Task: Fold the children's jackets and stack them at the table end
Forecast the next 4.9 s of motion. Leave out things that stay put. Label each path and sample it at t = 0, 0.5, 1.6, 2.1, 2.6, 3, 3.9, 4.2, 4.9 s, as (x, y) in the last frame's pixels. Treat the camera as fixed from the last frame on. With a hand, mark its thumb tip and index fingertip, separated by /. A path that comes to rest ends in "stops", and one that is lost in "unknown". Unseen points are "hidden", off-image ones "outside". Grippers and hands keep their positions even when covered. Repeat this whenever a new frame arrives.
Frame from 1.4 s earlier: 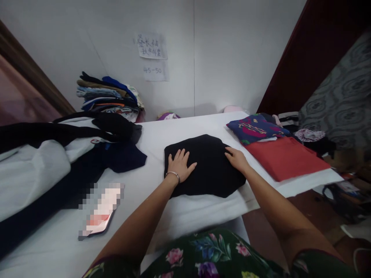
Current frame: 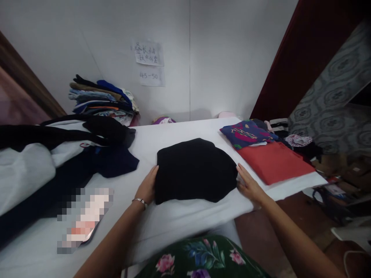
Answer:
black children's jacket: (196, 171) (195, 170) (195, 161) (205, 162) (197, 173) stops
left hand: (157, 180)/(158, 166) (160, 175)/(163, 162) (162, 166)/(163, 154) (164, 155)/(170, 161) (166, 162)/(170, 171) (167, 164)/(169, 172) (189, 176)/(189, 164) (191, 176)/(190, 164) (210, 192)/(210, 174)
right hand: (238, 182)/(236, 167) (225, 175)/(220, 166) (225, 161)/(222, 153) (225, 136)/(223, 133) (222, 149)/(223, 146) (216, 159)/(213, 150) (211, 143)/(209, 141) (211, 147)/(209, 145) (212, 140)/(213, 136)

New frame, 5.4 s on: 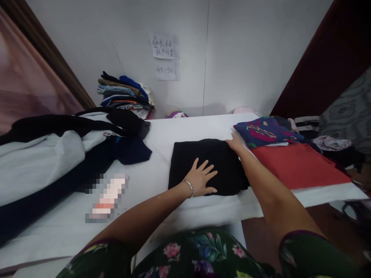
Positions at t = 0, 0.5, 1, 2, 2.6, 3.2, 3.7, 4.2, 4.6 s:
left hand: (217, 192)/(218, 173) (218, 191)/(218, 173) (192, 181)/(187, 167) (182, 167)/(179, 163) (181, 167)/(177, 163) (180, 166)/(178, 163) (179, 166)/(177, 163) (175, 146)/(173, 148) (183, 145)/(180, 149)
right hand: (224, 140)/(228, 133) (211, 161)/(213, 152) (210, 160)/(213, 152) (211, 160)/(209, 153) (233, 185)/(235, 172) (194, 180)/(195, 166) (204, 147)/(209, 142) (206, 149)/(210, 144) (207, 149)/(210, 143)

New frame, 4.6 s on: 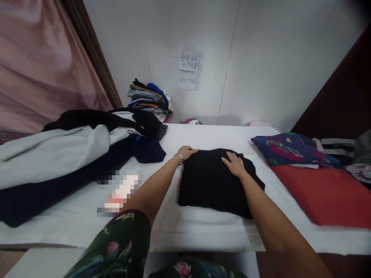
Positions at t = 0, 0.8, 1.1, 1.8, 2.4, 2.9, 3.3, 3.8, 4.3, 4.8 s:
left hand: (199, 150)/(194, 154) (222, 150)/(215, 152) (224, 154)/(218, 153) (223, 154)/(214, 156) (233, 153)/(225, 159) (226, 155)/(216, 156) unknown
right hand: (223, 158)/(226, 152) (225, 157)/(227, 152) (228, 157)/(231, 147) (225, 157)/(224, 152) (234, 156)/(234, 144) (231, 156)/(228, 153) (231, 157)/(227, 154) (230, 156)/(226, 152) (225, 157)/(223, 154) (225, 157)/(223, 153)

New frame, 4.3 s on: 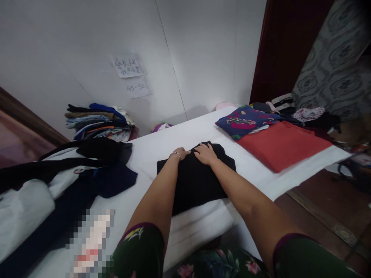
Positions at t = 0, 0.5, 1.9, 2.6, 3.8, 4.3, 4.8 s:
left hand: (190, 151)/(186, 154) (199, 159)/(193, 154) (198, 158)/(194, 155) (198, 160)/(194, 154) (199, 158)/(195, 154) (200, 162)/(196, 152) (200, 201)/(202, 175)
right hand: (195, 152)/(194, 150) (196, 152)/(193, 149) (224, 152)/(221, 146) (197, 151)/(195, 145) (204, 157)/(204, 150) (228, 199)/(217, 175) (228, 185)/(216, 175)

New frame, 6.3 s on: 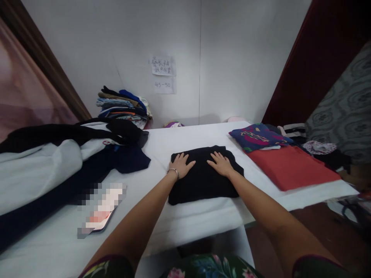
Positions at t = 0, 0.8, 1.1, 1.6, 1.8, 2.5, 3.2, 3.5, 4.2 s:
left hand: (195, 161)/(188, 155) (181, 160)/(175, 161) (176, 164)/(173, 168) (182, 165)/(175, 165) (181, 165)/(174, 164) (194, 157)/(192, 156) (171, 185)/(172, 167) (168, 171)/(166, 166) (179, 163)/(183, 167)
right hand: (207, 161)/(210, 155) (214, 154)/(216, 148) (222, 158)/(222, 154) (206, 168)/(206, 159) unknown

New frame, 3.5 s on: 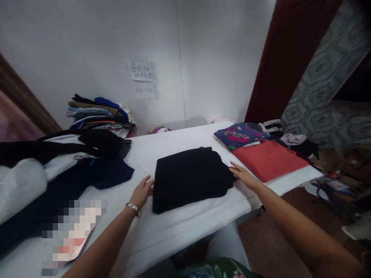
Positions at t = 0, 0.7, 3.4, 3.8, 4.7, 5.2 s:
black children's jacket: (191, 178) (188, 177) (268, 154) (271, 154) (264, 156) hidden
left hand: (154, 180)/(152, 175) (164, 170)/(169, 174) (242, 144)/(236, 143) (243, 143)/(238, 143) (223, 160)/(220, 160) (153, 166)/(155, 164)
right hand: (229, 168)/(229, 162) (220, 169)/(221, 154) (296, 154)/(304, 152) (257, 126)/(261, 116) unknown

